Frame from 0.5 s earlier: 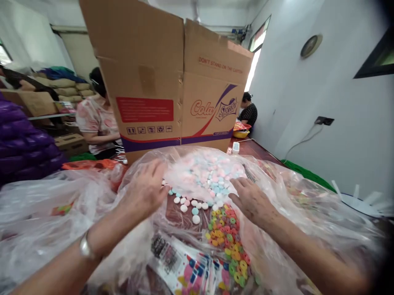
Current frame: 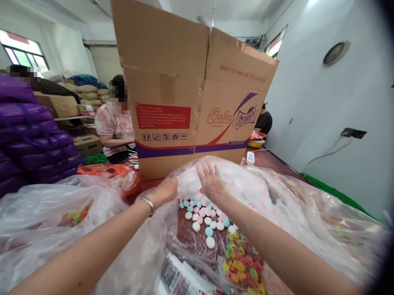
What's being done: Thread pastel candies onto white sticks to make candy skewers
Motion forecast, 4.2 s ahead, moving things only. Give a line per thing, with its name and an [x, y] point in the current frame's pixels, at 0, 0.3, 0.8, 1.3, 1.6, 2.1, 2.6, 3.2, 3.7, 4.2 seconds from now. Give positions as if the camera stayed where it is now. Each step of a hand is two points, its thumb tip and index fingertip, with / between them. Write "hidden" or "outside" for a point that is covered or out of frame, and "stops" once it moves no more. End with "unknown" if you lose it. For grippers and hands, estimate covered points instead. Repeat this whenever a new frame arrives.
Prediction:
large Cola Sprite cardboard box: [200, 102] [200, 102] [200, 102] [200, 102] [200, 103] [197, 102] [194, 108] stops
left hand: [183, 190]/[181, 182] [180, 173]/[180, 177] [188, 185]/[185, 175] [177, 175]/[175, 172] [177, 167]/[174, 164] [187, 164]/[184, 163] [189, 166]/[186, 164] [190, 168]/[186, 168] [193, 159]/[190, 158] [217, 178]/[204, 167]
right hand: [200, 188]/[194, 169] [205, 170]/[207, 165] [223, 165]/[225, 169] [225, 179]/[231, 183] [227, 178]/[231, 182] [227, 182]/[226, 185] [224, 185]/[224, 185] [224, 183]/[223, 183] [225, 180]/[222, 180] [225, 170]/[222, 174]

